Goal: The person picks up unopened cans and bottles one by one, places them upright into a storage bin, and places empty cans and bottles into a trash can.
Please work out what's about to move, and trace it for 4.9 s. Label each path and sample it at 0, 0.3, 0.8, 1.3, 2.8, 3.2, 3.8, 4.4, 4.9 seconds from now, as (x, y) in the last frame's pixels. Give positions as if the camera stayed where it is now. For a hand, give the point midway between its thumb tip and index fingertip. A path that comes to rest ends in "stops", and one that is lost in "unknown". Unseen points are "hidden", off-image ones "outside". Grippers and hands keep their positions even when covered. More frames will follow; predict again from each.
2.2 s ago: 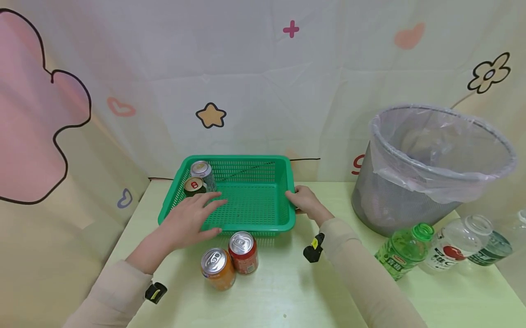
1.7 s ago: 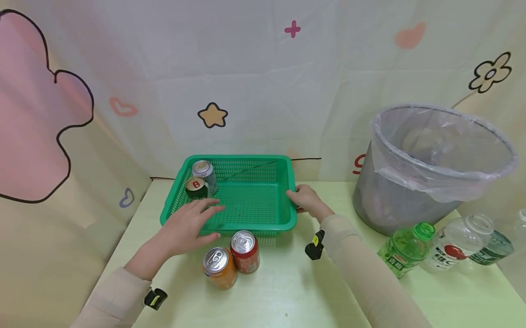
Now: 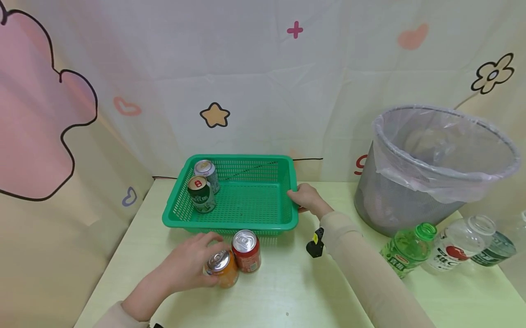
orange soda can: (223, 268) (223, 268) (224, 268) (224, 268) (216, 270) (208, 261) (195, 242) (183, 213) (189, 203)
left hand: (228, 257) (232, 260) (233, 262) (236, 264) (226, 265) (219, 256) (206, 238) (194, 208) (199, 197)

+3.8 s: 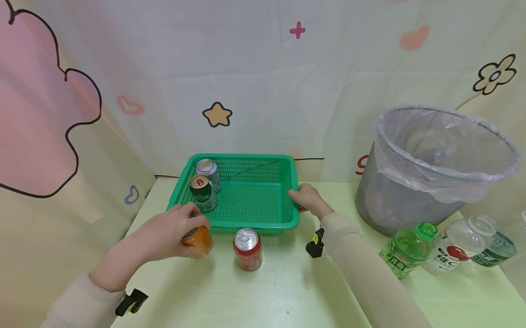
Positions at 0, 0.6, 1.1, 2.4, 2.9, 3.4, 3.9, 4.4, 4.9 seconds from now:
orange soda can: (197, 240) (186, 211) (191, 201) (196, 204) (198, 206) (201, 207) stops
left hand: (207, 236) (196, 207) (201, 196) (207, 199) (209, 204) (211, 207) (210, 206) stops

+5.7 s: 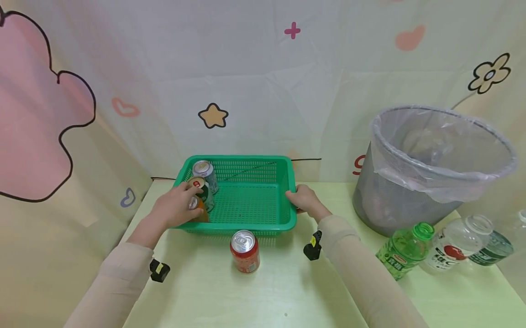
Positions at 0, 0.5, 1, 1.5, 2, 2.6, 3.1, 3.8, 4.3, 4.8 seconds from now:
left hand: (208, 199) (215, 205) (225, 215) (238, 231) (252, 240) (256, 243) (257, 245) (260, 248) stops

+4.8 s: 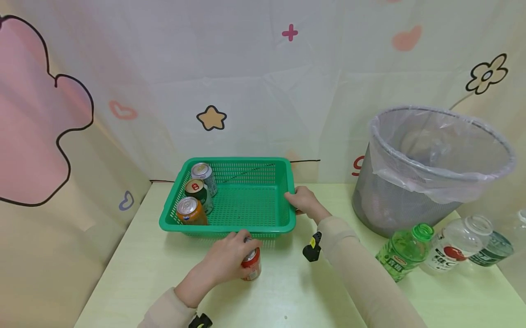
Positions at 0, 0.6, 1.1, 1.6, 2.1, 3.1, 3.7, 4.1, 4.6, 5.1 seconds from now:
red soda can: (251, 261) (251, 262) (251, 262) (249, 262) (244, 264) (232, 239) (225, 214) (226, 203) stops
left hand: (260, 252) (260, 253) (260, 254) (258, 255) (254, 256) (242, 233) (234, 208) (236, 197) stops

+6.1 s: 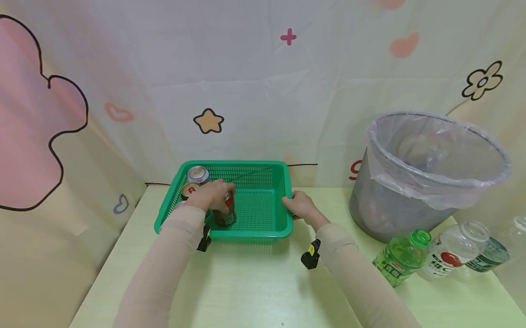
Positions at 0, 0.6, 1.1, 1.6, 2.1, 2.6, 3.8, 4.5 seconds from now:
red soda can: (225, 208) (226, 201) (226, 197) (225, 192) (225, 188) (225, 186) (225, 186) hidden
left hand: (235, 200) (234, 194) (234, 190) (233, 184) (231, 176) (229, 174) (235, 174) (243, 179)

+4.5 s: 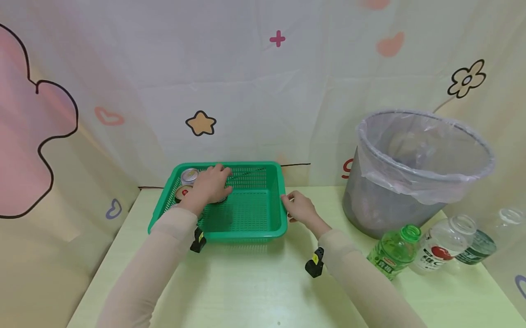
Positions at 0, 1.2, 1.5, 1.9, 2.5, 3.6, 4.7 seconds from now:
left hand: (237, 180) (268, 206) (276, 207) (288, 203) (316, 188) (348, 153) (367, 147)
right hand: (283, 196) (286, 220) (294, 227) (309, 233) (336, 240) (399, 233) (425, 233)

